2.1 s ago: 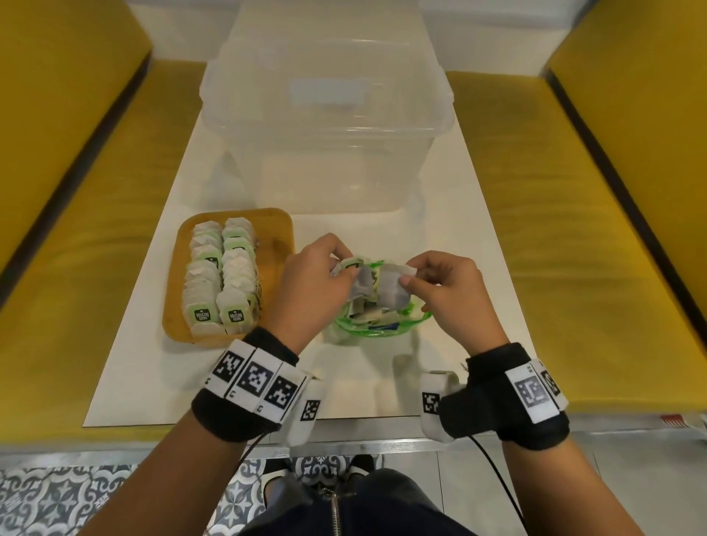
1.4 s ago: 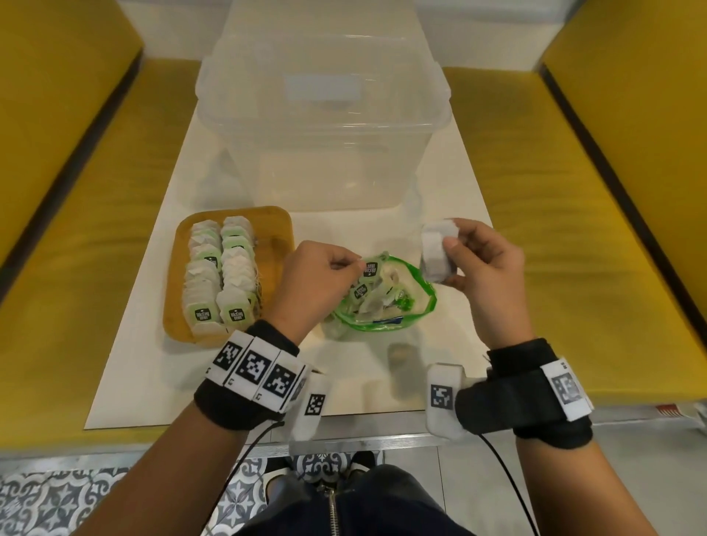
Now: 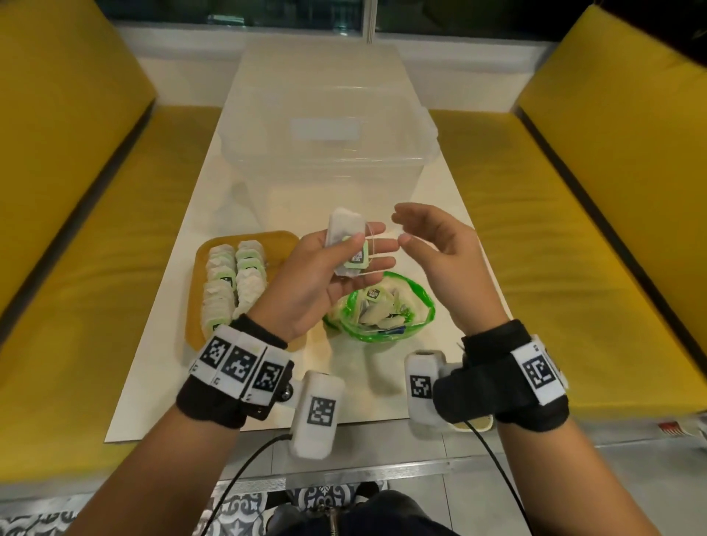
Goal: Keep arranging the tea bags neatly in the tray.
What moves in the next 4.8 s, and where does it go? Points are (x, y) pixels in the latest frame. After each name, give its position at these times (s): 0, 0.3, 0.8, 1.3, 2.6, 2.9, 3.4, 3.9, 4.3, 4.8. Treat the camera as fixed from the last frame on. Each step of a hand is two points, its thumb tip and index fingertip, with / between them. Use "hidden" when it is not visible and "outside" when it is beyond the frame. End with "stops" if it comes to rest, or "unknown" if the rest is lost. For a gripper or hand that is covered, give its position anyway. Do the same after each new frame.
white tea bag with green tag: (346, 238) (335, 241) (289, 244) (313, 273) (295, 264) hidden hidden hidden hidden hidden
white tea bag with green tag: hidden hidden hidden hidden (376, 243) (341, 263) (349, 270) (353, 275) (338, 283) (327, 270)
white tea bag with green tag: hidden hidden hidden hidden hidden hidden hidden hidden (380, 310) (400, 275)
left hand: (361, 234)/(381, 227) (353, 239)/(368, 225) (296, 225)/(319, 237) (317, 257)/(342, 254) (291, 244)/(320, 252) (338, 224)/(362, 240) (365, 266)/(375, 254) (362, 253)/(378, 264) (346, 262)/(365, 272) (334, 262)/(352, 255)
right hand: (403, 239)/(397, 212) (364, 257)/(345, 261) (388, 246)/(383, 252) (378, 264)/(373, 264) (399, 229)/(383, 238) (350, 237)/(342, 247) (362, 248)/(358, 244) (367, 244)/(358, 248) (393, 318)/(374, 304) (406, 260)/(402, 262)

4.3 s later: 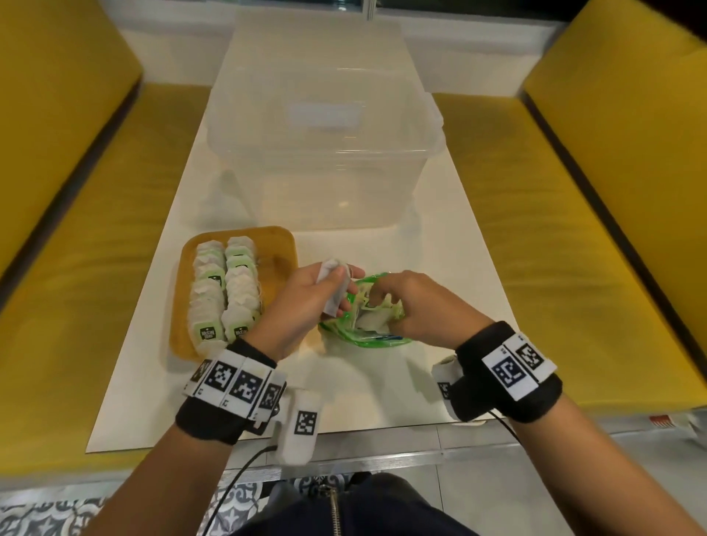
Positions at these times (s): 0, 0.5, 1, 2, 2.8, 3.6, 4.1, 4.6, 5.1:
white tea bag with green tag: hidden hidden (325, 272) (339, 278) (330, 282) (320, 286) hidden hidden hidden
white tea bag with green tag: (334, 286) (322, 273) (346, 281) (349, 292) (356, 282) (351, 295) (348, 303) (316, 288) (327, 285)
white tea bag with green tag: (378, 314) (400, 279) (398, 271) (378, 272) (383, 277) (368, 305) (348, 286) (322, 276) (330, 273)
left hand: (343, 264)/(363, 275) (330, 264)/(350, 256) (346, 274)/(355, 265) (355, 264)/(374, 264) (334, 255)/(359, 259) (329, 261)/(361, 276) (367, 270)/(381, 285) (330, 260)/(349, 263) (341, 255)/(357, 253)
right hand: (392, 323)/(372, 307) (407, 263)/(403, 265) (407, 249)/(404, 251) (391, 246)/(389, 251) (391, 250)/(389, 256) (365, 275)/(363, 283) (356, 256)/(349, 256) (401, 290)/(388, 284) (394, 333)/(386, 335)

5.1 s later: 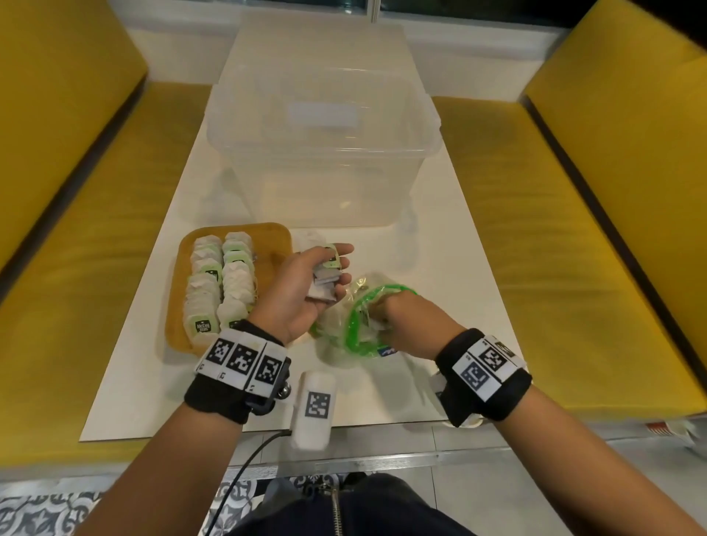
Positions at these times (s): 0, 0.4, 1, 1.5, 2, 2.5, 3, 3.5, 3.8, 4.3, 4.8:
white tea bag with green tag: hidden hidden hidden hidden (258, 256) (222, 258) hidden hidden hidden hidden (54, 297)
white tea bag with green tag: (321, 281) (327, 285) (346, 285) hidden hidden hidden hidden hidden hidden hidden hidden
white tea bag with green tag: (325, 269) (330, 276) hidden hidden hidden (260, 300) (241, 301) (222, 308) (210, 313) (189, 321) (91, 320)
white tea bag with green tag: hidden (389, 299) (378, 252) (349, 252) (309, 235) (286, 232) (289, 249) (236, 327) (243, 340) (256, 309) (263, 240)
left hand: (335, 252)/(352, 250) (342, 243)/(343, 256) (348, 210)/(384, 241) (357, 255)/(362, 239) (299, 251)/(306, 254) (262, 247)/(274, 247) (226, 252)/(251, 257) (217, 249)/(253, 268) (220, 255)/(244, 268) (168, 253)/(197, 282) (64, 259)/(102, 281)
right hand: (387, 331)/(380, 333) (405, 291)/(396, 289) (392, 250)/(389, 245) (354, 234)/(361, 248) (321, 226)/(324, 235) (298, 226)/(298, 224) (297, 234)/(296, 225) (229, 321)/(227, 295) (239, 330)/(247, 319) (270, 296)/(250, 284) (267, 223)/(262, 228)

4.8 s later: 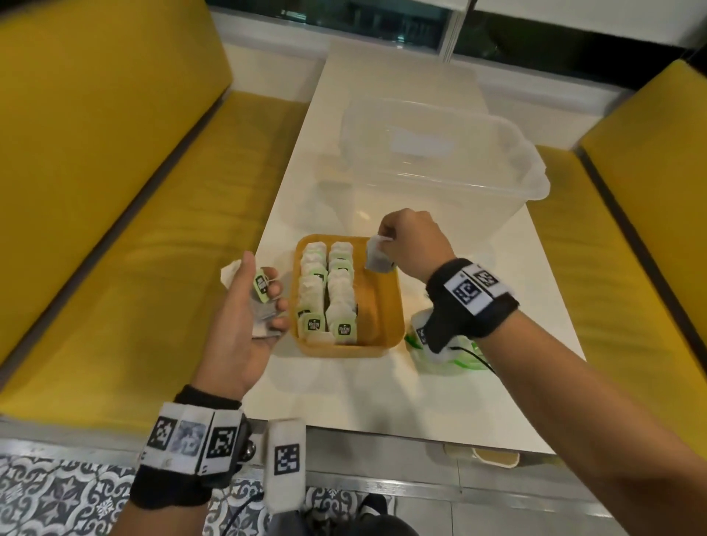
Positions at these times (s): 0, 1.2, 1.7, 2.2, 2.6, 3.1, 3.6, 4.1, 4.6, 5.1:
white tea bag with green tag: (237, 281) (240, 283) (295, 306) (351, 329) (355, 329) (339, 312) (328, 293) (334, 276) (328, 268) (322, 260)
white tea bag with green tag: (261, 305) (261, 305) (310, 301) (372, 308) (380, 314) (387, 268) (351, 321) (357, 302) (361, 295) (389, 286)
left hand: (250, 249)/(273, 273) (249, 252)/(278, 276) (319, 289)/(339, 275) (376, 290)/(397, 295) (370, 285)/(398, 297) (327, 277)/(364, 294) (309, 264)/(338, 262) (322, 252)/(359, 259) (330, 237)/(355, 251) (359, 265)/(353, 265)
right hand: (386, 240)/(379, 243) (372, 248)/(371, 242) (347, 243)/(338, 245) (385, 284)/(386, 283) (390, 309)/(393, 297) (401, 270)/(405, 261) (370, 318)/(375, 326) (370, 294)/(371, 285) (370, 285)/(377, 278) (398, 271)/(394, 269)

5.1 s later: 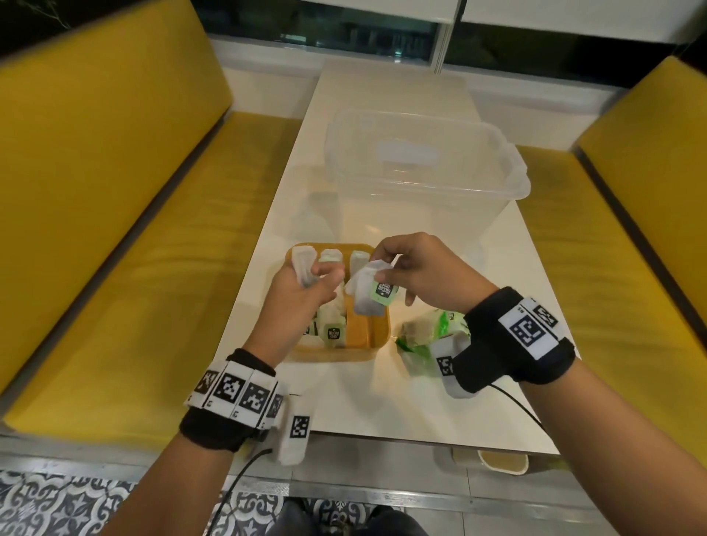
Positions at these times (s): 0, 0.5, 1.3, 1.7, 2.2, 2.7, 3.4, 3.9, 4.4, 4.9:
white tea bag with green tag: (304, 265) (328, 270) (324, 285) (285, 284) (188, 322) (192, 312) (320, 260) (344, 201) (370, 277) (343, 287)
white tea bag with green tag: (370, 288) (357, 279) (355, 284) (358, 269) (358, 280) (359, 277) (356, 278) (356, 278) hidden hidden
left hand: (339, 269)/(335, 269) (349, 272)/(336, 251) (363, 297)/(334, 264) (315, 282)/(306, 278) (208, 309)/(219, 320) (214, 299)/(224, 309) (343, 268)/(356, 259) (357, 252)/(347, 201) (313, 272)/(338, 261) (310, 236)/(354, 244)
right hand: (377, 273)/(373, 272) (368, 264)/(363, 253) (366, 279)/(367, 271) (369, 262)/(365, 256) (364, 258)/(359, 259) (371, 246)/(364, 247) (326, 264)/(313, 256) (350, 187)/(349, 183) (378, 260)/(366, 257) (349, 274)/(338, 270)

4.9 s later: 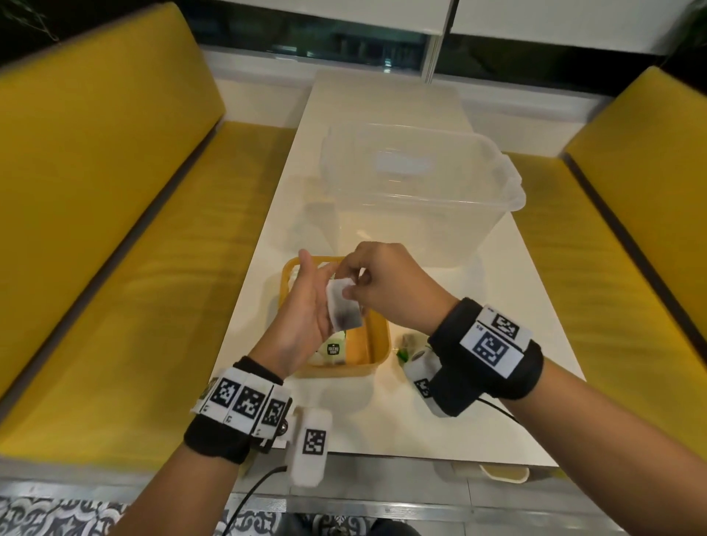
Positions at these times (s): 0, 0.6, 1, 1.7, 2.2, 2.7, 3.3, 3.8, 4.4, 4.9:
green-rimmed plastic bag: (420, 351) (420, 351) (420, 351) (420, 351) (461, 340) (465, 333) (465, 346) (466, 348) (482, 359) (482, 359)
white tea bag with green tag: (344, 304) (358, 300) (357, 298) (364, 301) stops
small bunch of tea bags: hidden hidden hidden hidden hidden hidden hidden (466, 332) (484, 305) (473, 316)
left hand: (309, 253)/(353, 259) (264, 313)/(279, 307) (254, 318)/(270, 316) (435, 334)/(446, 334) (429, 337)/(441, 310) (430, 349)/(441, 312) (435, 355)/(451, 317) (430, 351)/(442, 316) (471, 272)/(496, 291) (478, 306)/(492, 302)
right hand: (349, 290)/(337, 286) (360, 284)/(356, 286) (361, 277)/(356, 276) (487, 295)/(484, 298) (462, 359)/(448, 329) (436, 344)/(431, 319) (459, 351)/(445, 337) (481, 329)/(465, 322) (495, 307)/(490, 295) (479, 313)/(472, 307)

